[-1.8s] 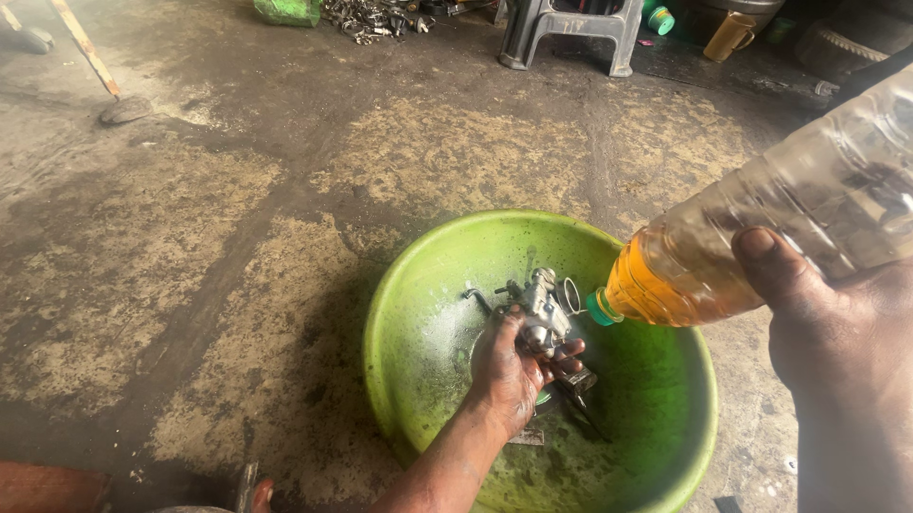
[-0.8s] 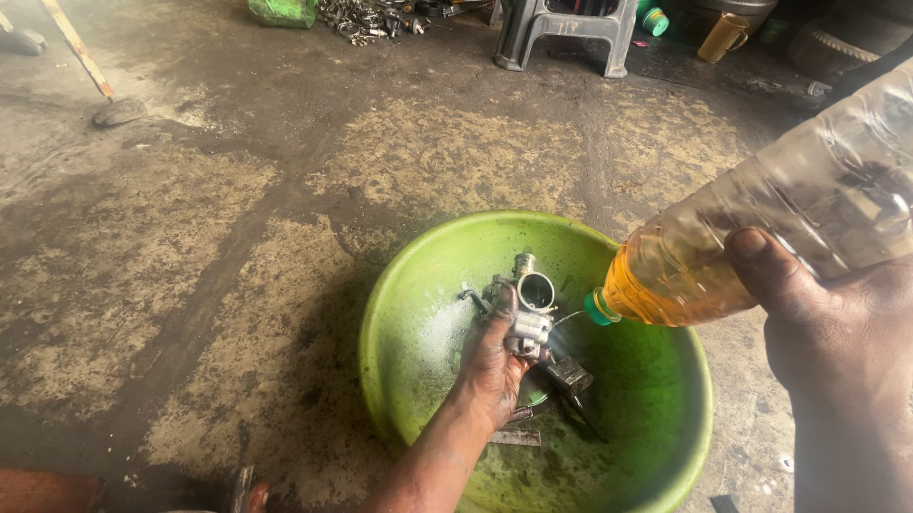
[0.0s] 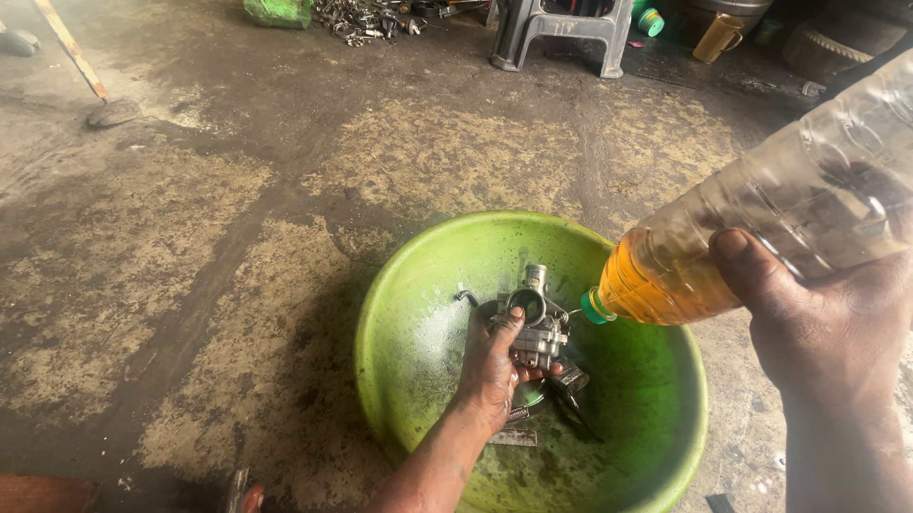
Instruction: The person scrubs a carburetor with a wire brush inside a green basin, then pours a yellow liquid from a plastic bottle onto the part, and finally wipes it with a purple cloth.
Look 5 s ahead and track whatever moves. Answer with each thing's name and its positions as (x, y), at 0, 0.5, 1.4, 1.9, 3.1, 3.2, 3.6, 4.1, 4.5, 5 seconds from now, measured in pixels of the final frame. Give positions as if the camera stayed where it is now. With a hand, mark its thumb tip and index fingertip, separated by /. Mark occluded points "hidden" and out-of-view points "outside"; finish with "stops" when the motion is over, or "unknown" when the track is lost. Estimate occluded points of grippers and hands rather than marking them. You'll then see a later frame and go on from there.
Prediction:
silver metal carburetor: (534, 323) (532, 323) (538, 338) (537, 356) (547, 363) (543, 361) (536, 347) (555, 356) (553, 353) (539, 321)
clear plastic bottle with green cap: (776, 218) (773, 215) (793, 211) (787, 214) (798, 208) (797, 208) (794, 210) stops
left hand: (520, 307)/(516, 303) (504, 305)/(514, 306) (527, 316)/(523, 309) (533, 339)/(533, 332) (551, 345)/(538, 320) (542, 332)/(535, 326) (506, 299)/(537, 325) (538, 316)/(555, 334) (529, 330)/(543, 335) (537, 346)/(531, 297)
right hand: (723, 237)/(764, 186) (734, 248)/(822, 174) (738, 229)/(785, 180) (725, 235)/(769, 191) (750, 238)/(827, 173) (735, 233)/(794, 180) (754, 234)/(847, 165) (745, 238)/(805, 168) (737, 238)/(807, 171) (733, 240)/(773, 186)

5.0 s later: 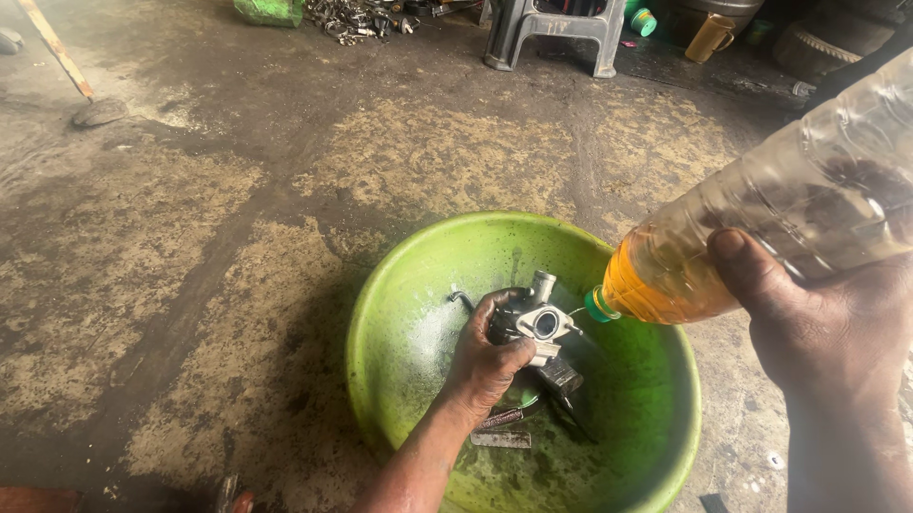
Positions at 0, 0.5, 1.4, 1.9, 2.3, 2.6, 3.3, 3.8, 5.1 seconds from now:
silver metal carburetor: (532, 322) (542, 333) (544, 342) (544, 341) (521, 321) (516, 339) (516, 329) (513, 331) (533, 348)
clear plastic bottle with green cap: (778, 211) (779, 210) (784, 209) (786, 211) (797, 215) (779, 217) (779, 208) (777, 212) (781, 215)
left hand: (530, 347)/(524, 298) (539, 330)/(536, 316) (547, 329)/(534, 343) (549, 330)/(535, 341) (502, 307)/(526, 302) (491, 306)/(520, 315) (488, 305)/(514, 303) (489, 310)/(514, 313) (495, 317)/(565, 331)
right hand: (722, 240)/(762, 186) (729, 230)/(769, 182) (709, 243)/(763, 196) (708, 239)/(762, 192) (773, 249)/(799, 169) (744, 245)/(797, 171) (733, 233)/(820, 164) (740, 239)/(818, 164) (744, 236)/(811, 165)

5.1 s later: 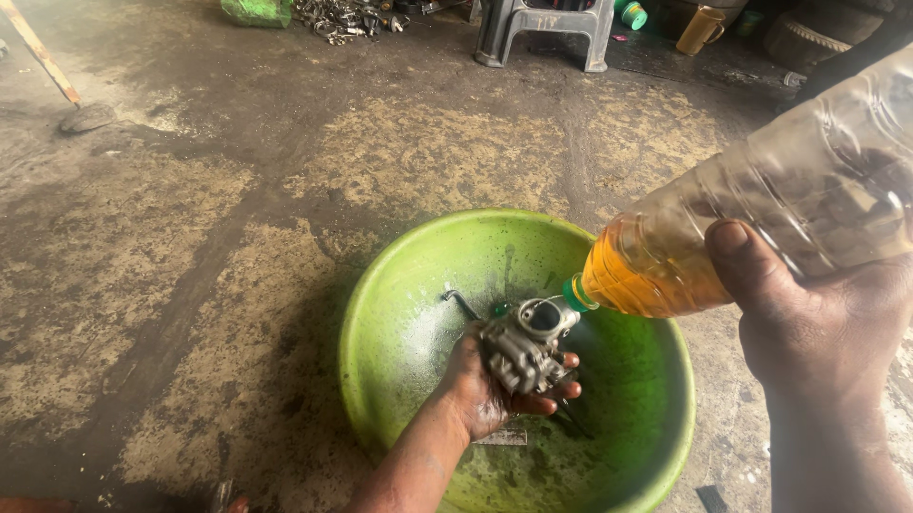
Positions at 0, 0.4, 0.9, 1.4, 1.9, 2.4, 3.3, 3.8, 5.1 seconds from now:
silver metal carburetor: (525, 346) (519, 333) (511, 320) (515, 321) (516, 337) (516, 351) (514, 343) (502, 336) (519, 336)
clear plastic bottle with green cap: (763, 208) (760, 210) (753, 215) (742, 216) (743, 218) (739, 210) stops
left hand: (487, 316)/(557, 329) (493, 305)/(530, 309) (481, 307)/(504, 298) (481, 314)/(515, 303) (493, 301)/(508, 304) (499, 314)/(508, 317) (486, 315)/(507, 319) (470, 316)/(493, 326) (476, 303)/(516, 321)
right hand: (725, 230)/(793, 156) (716, 240)/(762, 165) (718, 242)/(752, 166) (727, 239)/(746, 166) (725, 246)/(793, 156) (711, 254)/(785, 180) (703, 242)/(778, 165) (693, 248)/(774, 166) (692, 237)/(749, 177)

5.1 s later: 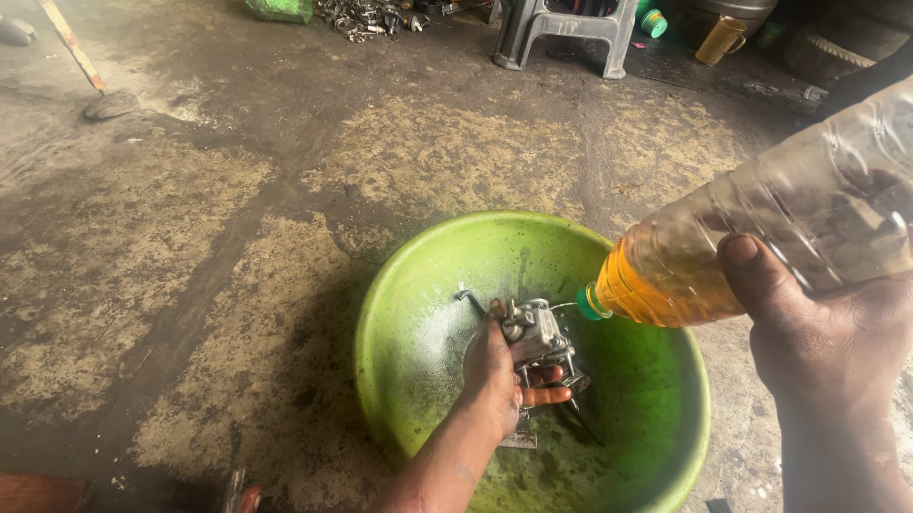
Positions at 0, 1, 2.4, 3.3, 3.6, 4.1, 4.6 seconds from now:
silver metal carburetor: (534, 338) (517, 326) (521, 311) (486, 299) (479, 292) (499, 297) (490, 298)
clear plastic bottle with green cap: (775, 221) (767, 222) (810, 324) (827, 380) stops
left hand: (493, 303)/(530, 323) (461, 311)/(528, 320) (499, 287)/(507, 274) (468, 265)/(484, 275) (447, 258)/(459, 267) (466, 270)/(482, 273) (455, 277)/(468, 279)
right hand: (727, 246)/(785, 189) (731, 253)/(807, 183) (858, 312)/(788, 308) (533, 375)/(538, 369) (512, 402)/(523, 394) (533, 367)/(522, 300) (530, 408)/(516, 316)

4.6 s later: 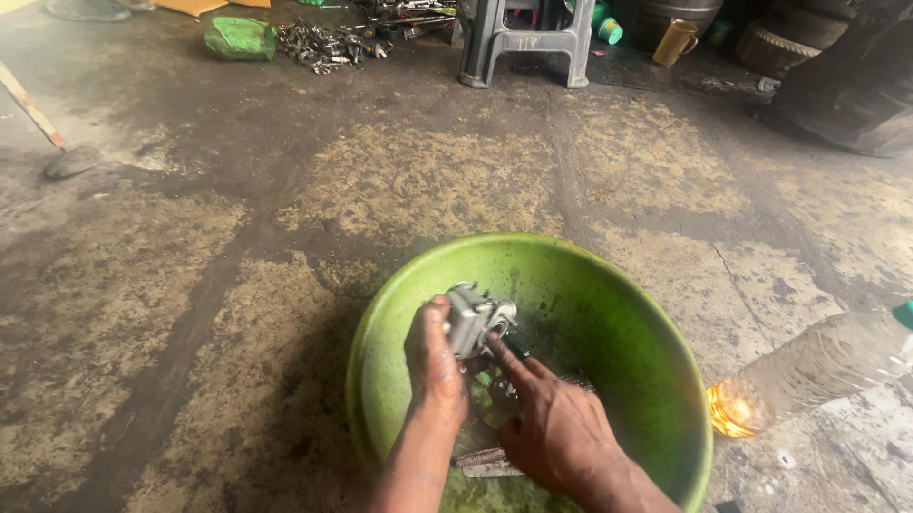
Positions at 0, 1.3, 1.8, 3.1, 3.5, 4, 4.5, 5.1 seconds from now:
silver metal carburetor: (475, 322) (493, 330) (493, 337) hidden (435, 305) (438, 312) (506, 345) (522, 347)
purple cloth: hidden outside (464, 351) (530, 288) (631, 408) (492, 432) (557, 350) (578, 398)
left hand: (436, 305)/(451, 304) (455, 307)/(480, 290) (426, 305)/(512, 280) (450, 330)/(438, 288) (351, 295)/(402, 282) (356, 291)/(430, 282) (440, 329)/(487, 296) (452, 336)/(488, 277)
right hand: (527, 434)/(503, 339) (617, 341)/(617, 239) (482, 406)/(478, 312) (535, 401)/(548, 323) (608, 462)/(599, 384) (491, 474)/(455, 411) (578, 315)/(566, 278) (588, 282)/(576, 245)

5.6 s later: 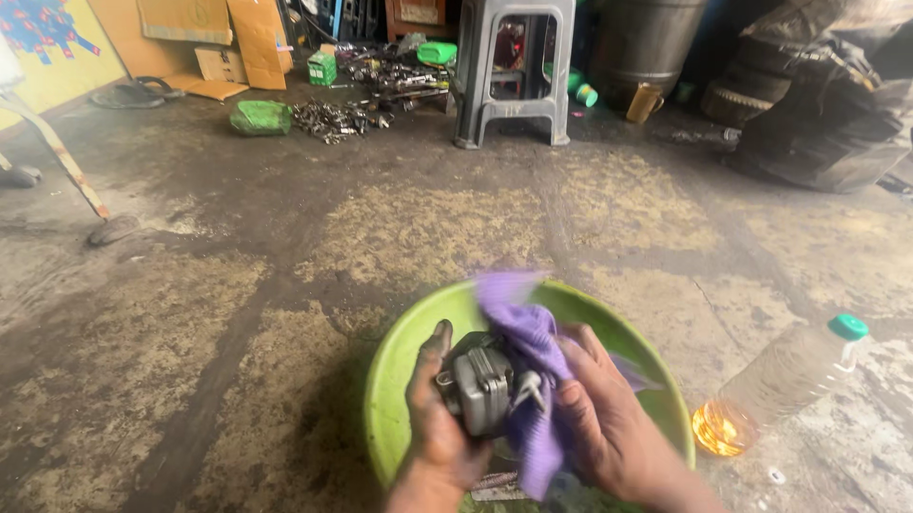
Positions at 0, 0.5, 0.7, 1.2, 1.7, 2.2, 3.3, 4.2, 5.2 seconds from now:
silver metal carburetor: (485, 385) (516, 401) (496, 400) (490, 392) (464, 390) (436, 401) (516, 372) (543, 347) hidden
purple cloth: (531, 370) (585, 413) (564, 382) (607, 365) (556, 389) (534, 395) (542, 382) (506, 399) (527, 371)
left hand: (428, 337)/(496, 338) (481, 350)/(519, 341) (455, 351)/(507, 361) (458, 358)/(489, 323) (437, 346)/(468, 326) (425, 337)/(449, 336) (486, 362)/(496, 307) (467, 347)/(488, 328) (523, 365)/(513, 328)
right hand: (577, 376)/(567, 340) (560, 405)/(561, 372) (571, 375)/(564, 359) (554, 372)/(563, 333) (548, 394)/(543, 353) (524, 389)/(528, 359) (578, 367)/(519, 348) (592, 364)/(559, 315) (520, 427)/(556, 303)

